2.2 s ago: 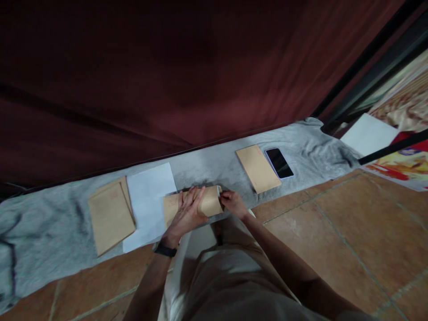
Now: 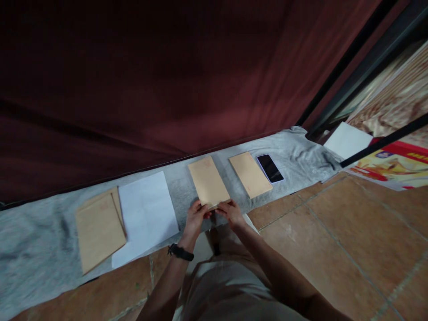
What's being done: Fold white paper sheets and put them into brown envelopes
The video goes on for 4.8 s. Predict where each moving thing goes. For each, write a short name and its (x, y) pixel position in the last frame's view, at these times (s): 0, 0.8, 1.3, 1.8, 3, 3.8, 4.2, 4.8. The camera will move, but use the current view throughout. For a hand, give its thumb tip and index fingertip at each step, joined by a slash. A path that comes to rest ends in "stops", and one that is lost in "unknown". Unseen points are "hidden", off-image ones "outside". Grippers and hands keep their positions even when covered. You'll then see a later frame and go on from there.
left hand: (212, 204)/(208, 204) (209, 214)/(207, 205) (209, 210)/(213, 210) (214, 225)/(217, 213) (207, 220)/(209, 209) (213, 201)/(207, 195) (214, 208)/(209, 204) (208, 213)/(204, 206)
right hand: (220, 201)/(222, 203) (222, 214)/(215, 208) (223, 207)/(219, 206) (217, 215)/(211, 208) (220, 225)/(214, 211) (224, 200)/(220, 201) (220, 206)/(221, 212) (221, 221)/(216, 207)

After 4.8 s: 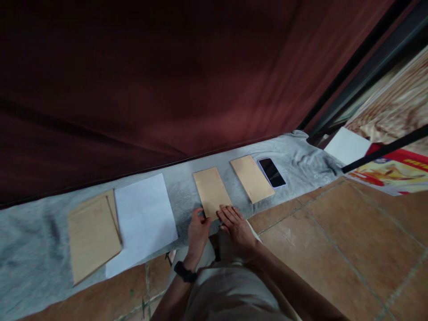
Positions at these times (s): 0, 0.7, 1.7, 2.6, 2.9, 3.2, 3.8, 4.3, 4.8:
brown envelope: (213, 193) (213, 192) (213, 192) (213, 193) (213, 193) (214, 192) (214, 193) (222, 193) (254, 174)
left hand: (209, 218)/(205, 211) (223, 186)/(221, 175) (218, 238)/(214, 219) (219, 239)/(216, 219) (220, 238)/(214, 220) (219, 235)/(216, 217) (208, 218)/(206, 212) (229, 217)/(227, 210) (243, 211)/(239, 207)
right hand: (222, 226)/(217, 212) (223, 226)/(217, 213) (228, 228)/(223, 213) (231, 226)/(226, 213) (235, 220)/(229, 210) (233, 208)/(230, 205) (230, 210)/(234, 208) (240, 209)/(240, 211) (266, 191)/(267, 198)

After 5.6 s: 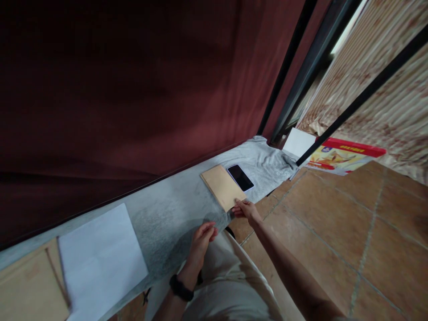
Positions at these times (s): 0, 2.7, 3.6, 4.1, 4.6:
left hand: (214, 227)/(214, 225) (212, 214)/(211, 203) (189, 241)/(195, 231) (170, 257)/(175, 244) unknown
right hand: (233, 198)/(234, 207) (233, 193)/(230, 195) unknown

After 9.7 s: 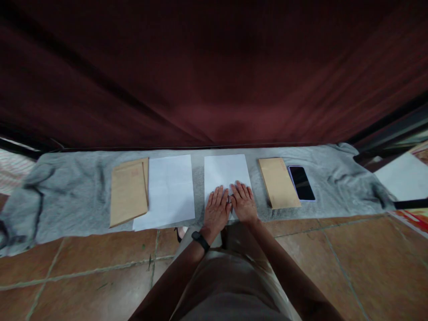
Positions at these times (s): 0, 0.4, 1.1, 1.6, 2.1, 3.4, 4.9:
left hand: (228, 204)/(227, 190) (227, 197)/(227, 184) (223, 172)/(222, 162) (223, 173)/(221, 162) (222, 219)/(225, 204) (227, 231)/(230, 214) (223, 230)/(227, 212)
right hand: (232, 197)/(231, 185) (230, 188)/(229, 177) (227, 169)/(227, 161) (233, 167)/(235, 158) (235, 209)/(235, 197) (234, 217)/(229, 204) (248, 221)/(248, 205)

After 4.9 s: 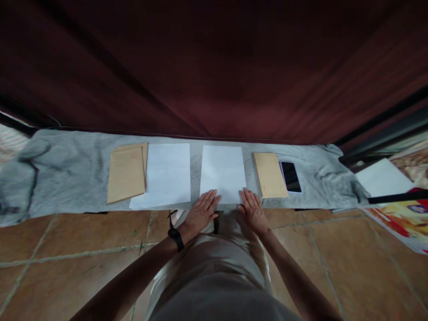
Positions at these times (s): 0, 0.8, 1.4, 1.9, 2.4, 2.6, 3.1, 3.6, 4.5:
left hand: (216, 214)/(221, 197) (224, 210)/(229, 197) (220, 206)/(220, 193) (225, 191)/(226, 180) (225, 192)/(226, 180) (225, 192)/(226, 180) (225, 183)/(224, 172) (220, 180)/(216, 168) (225, 191)/(228, 181)
right hand: (240, 207)/(241, 192) (234, 205)/(233, 193) (239, 206)/(238, 193) (231, 196)/(229, 185) (233, 170)/(233, 162) (233, 171)/(233, 162) (229, 185)/(228, 174) stops

